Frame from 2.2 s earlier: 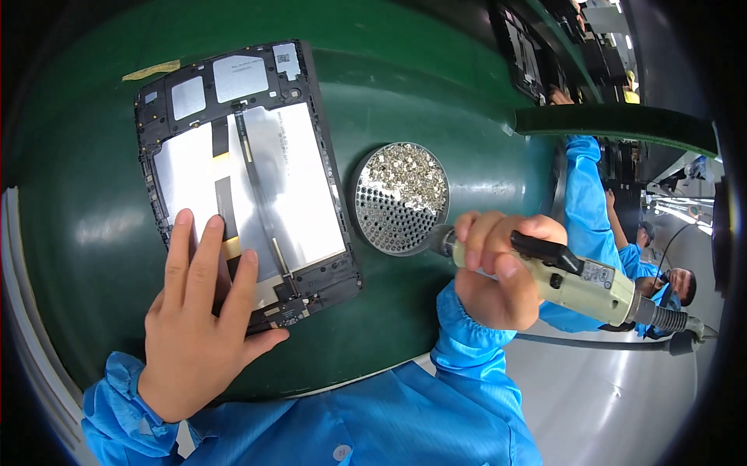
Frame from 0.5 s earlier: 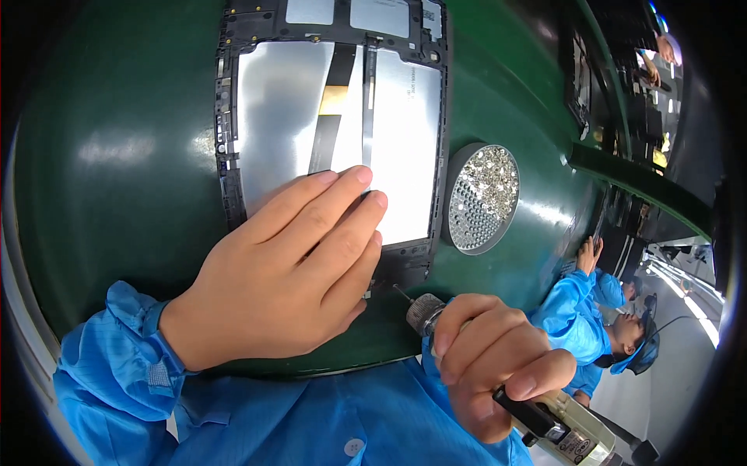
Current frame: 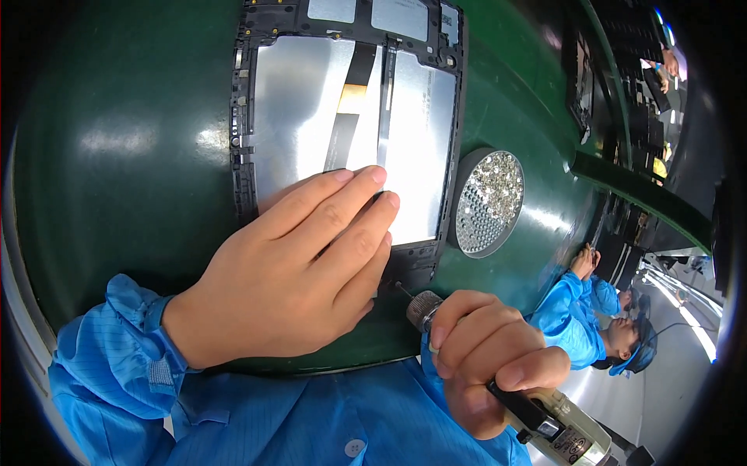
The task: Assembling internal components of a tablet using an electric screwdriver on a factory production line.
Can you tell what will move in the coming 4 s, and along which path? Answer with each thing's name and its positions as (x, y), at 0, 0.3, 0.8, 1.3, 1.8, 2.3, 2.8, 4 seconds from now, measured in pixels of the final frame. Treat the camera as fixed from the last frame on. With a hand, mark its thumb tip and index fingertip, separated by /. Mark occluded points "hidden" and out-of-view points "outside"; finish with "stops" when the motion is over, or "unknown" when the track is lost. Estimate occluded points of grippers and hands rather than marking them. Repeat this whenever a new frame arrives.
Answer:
pale green electric screwdriver: (528, 402) (527, 405) (524, 412) (523, 412) (517, 415) (581, 391) (591, 342) (598, 303)
open tablet with black frame and silver panel: (348, 134) (349, 134) (349, 135) (347, 133) (356, 132) (358, 137) (396, 152) (469, 185)
left hand: (357, 290)/(376, 236) (357, 291)/(376, 235) (358, 290)/(377, 235) (359, 292)/(376, 236) (360, 289)/(379, 233) (364, 297)/(378, 283) (355, 294)/(372, 273) (310, 294)/(351, 263)
right hand: (461, 407)/(517, 377) (460, 406)/(515, 377) (457, 411)/(518, 388) (461, 408)/(522, 384) (444, 404)/(504, 386) (540, 372)/(595, 345) (559, 319)/(597, 294) (585, 283)/(604, 257)

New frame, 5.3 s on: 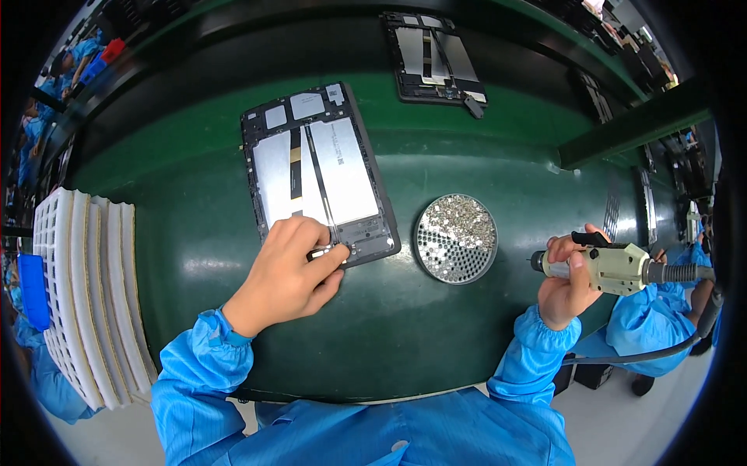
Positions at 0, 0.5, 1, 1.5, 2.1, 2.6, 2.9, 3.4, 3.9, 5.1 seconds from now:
pale green electric screwdriver: (607, 267) (608, 269) (606, 268) (590, 259) (546, 198) (548, 197) (599, 240) (600, 305) (556, 303) (486, 371)
open tablet with black frame and silver panel: (315, 178) (320, 183) (297, 129) (257, 70) (257, 70) (257, 70) (257, 70) (257, 70) (257, 70) hidden
open tablet with black frame and silver panel: (433, 58) (433, 58) (433, 58) (433, 58) (398, 53) (413, 273) (392, 254) (330, 233) stops
left hand: (331, 272)/(341, 255) (330, 276)/(340, 255) (297, 217)/(301, 194) (356, 112)/(357, 73) (321, 81)/(343, 59) (284, 300)/(293, 262) (328, 334)/(338, 291) (359, 345)/(367, 334) (374, 331)/(376, 320) (372, 341)/(371, 330)
right hand: (575, 255)/(592, 223) (576, 256)/(593, 225) (576, 255)/(593, 225) (553, 246)/(573, 226) (531, 221)/(545, 193) (532, 223)/(537, 201) (559, 235)/(568, 214) (552, 288)/(574, 242) (500, 297)/(518, 253) (442, 369)/(469, 330)

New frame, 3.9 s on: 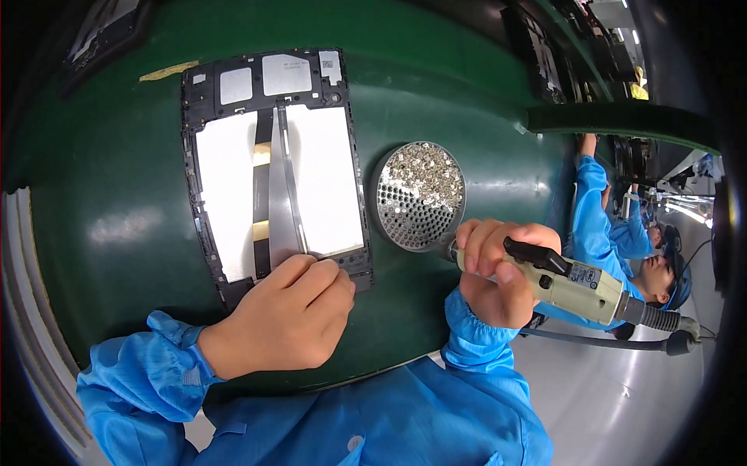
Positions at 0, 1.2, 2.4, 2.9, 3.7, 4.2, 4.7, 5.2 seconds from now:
pale green electric screwdriver: (566, 285) (522, 368) (510, 362) (571, 279) (560, 278) (572, 309) (476, 400) (458, 402)
open tablet with black frame and silver panel: (277, 177) (278, 181) (286, 176) (282, 174) (281, 174) (278, 172) (290, 173) (298, 175)
left hand: (336, 302)/(339, 291) (335, 314)/(333, 303) (344, 298)/(348, 279) (339, 297)/(355, 281) (318, 298)/(335, 286) (318, 304)/(332, 295) (332, 306)/(332, 285) (334, 308)/(330, 279)
right hand: (503, 272)/(527, 226) (458, 363)/(500, 324) (431, 349)/(459, 311) (504, 262)/(530, 215) (490, 259)/(516, 219) (530, 301)/(564, 241) (386, 372)/(414, 346) (375, 366)/(395, 343)

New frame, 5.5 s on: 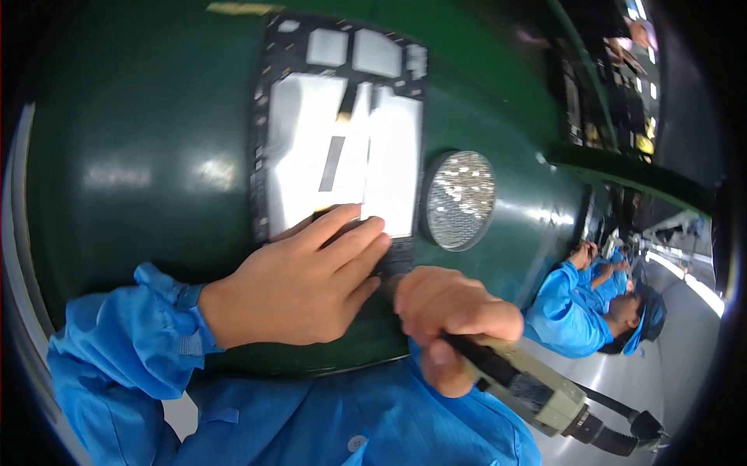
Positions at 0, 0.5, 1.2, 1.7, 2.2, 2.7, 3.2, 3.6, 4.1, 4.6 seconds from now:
pale green electric screwdriver: (514, 379) (568, 260) (573, 265) (571, 262) (567, 263) (549, 246) (509, 221) (511, 218) (551, 248) (571, 259)
open tablet with black frame and silver panel: (342, 146) (306, 137) (311, 134) (310, 138) (309, 123) outside outside stops
open tablet with black frame and silver panel: hidden (578, 103) (578, 103) (578, 103) (578, 103) (578, 103) (581, 105) (568, 88) (568, 205) (439, 265)
left hand: (362, 293)/(367, 264) (341, 278)/(356, 260) (349, 271)/(363, 263) (339, 275)/(357, 265) (320, 252)/(345, 233) (362, 2)/outside (516, 107)/(532, 89) (488, 68)/(524, 63) (332, 160)/(388, 131) (313, 312)/(340, 292)
right hand: (425, 347)/(463, 319) (538, 234)/(558, 221) (547, 242)/(559, 228) (546, 239)/(557, 221) (539, 240)/(553, 224) (519, 223)/(544, 215) (501, 225)/(521, 205) (502, 222)/(523, 206) (525, 228)/(546, 220) (542, 235)/(554, 220)

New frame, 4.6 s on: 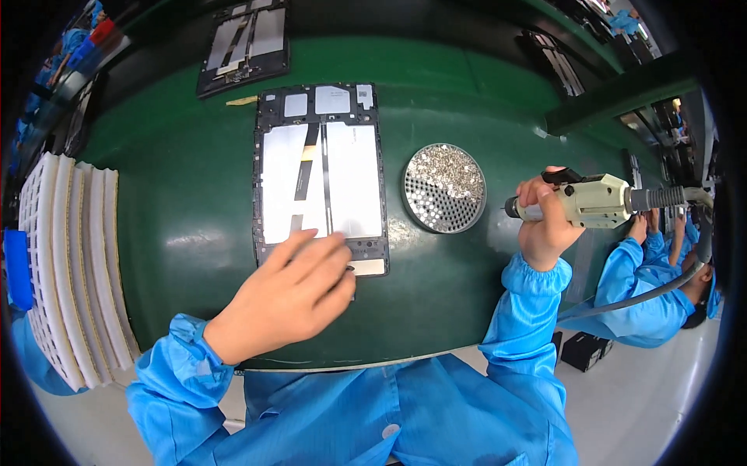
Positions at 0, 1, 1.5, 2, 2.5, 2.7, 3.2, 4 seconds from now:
pale green electric screwdriver: (589, 202) (587, 207) (568, 215) (537, 193) (534, 203) (549, 240) (504, 246) (493, 249)
open tablet with black frame and silver panel: (320, 178) (325, 171) (325, 163) (330, 170) (329, 163) (328, 162) (336, 165) (335, 168)
left hand: (324, 293)/(342, 271) (366, 290)/(374, 273) (366, 282)/(383, 263) (382, 279)/(394, 263) (379, 269)/(397, 258) (376, 270)/(392, 257) (390, 271)/(398, 253) (395, 270)/(396, 253)
right hand: (545, 188)/(552, 168) (545, 194)/(554, 169) (525, 217)/(541, 170) (490, 205)/(506, 166) (507, 223)/(511, 164) (523, 254)/(548, 200) (453, 269)/(477, 225) (441, 275)/(467, 227)

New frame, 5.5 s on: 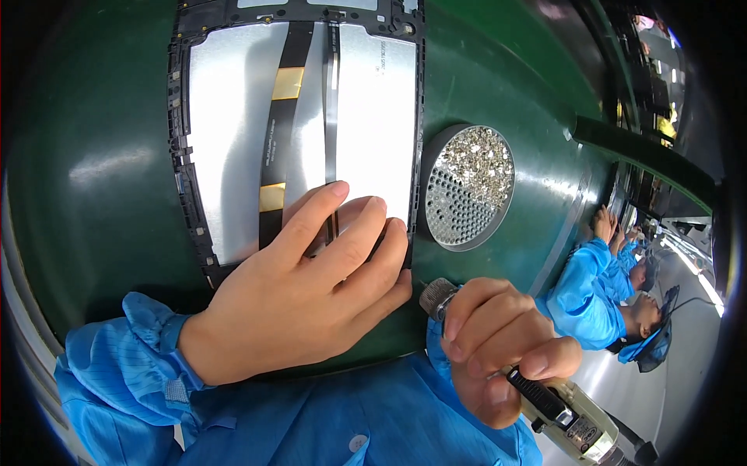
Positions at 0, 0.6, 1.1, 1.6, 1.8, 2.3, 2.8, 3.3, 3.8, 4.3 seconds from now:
pale green electric screwdriver: (549, 405) (548, 405) (547, 405) (541, 405) (544, 407) (541, 405) (537, 409) (541, 403) (602, 339) (594, 327)
left hand: (375, 292)/(393, 276) (376, 289)/(394, 274) (367, 292)/(386, 278) (369, 293)/(383, 275) (371, 293)/(384, 275) (372, 290)/(386, 273) (373, 293)/(385, 275) (371, 287)/(387, 269) (350, 287)/(373, 264) (352, 279)/(375, 262)

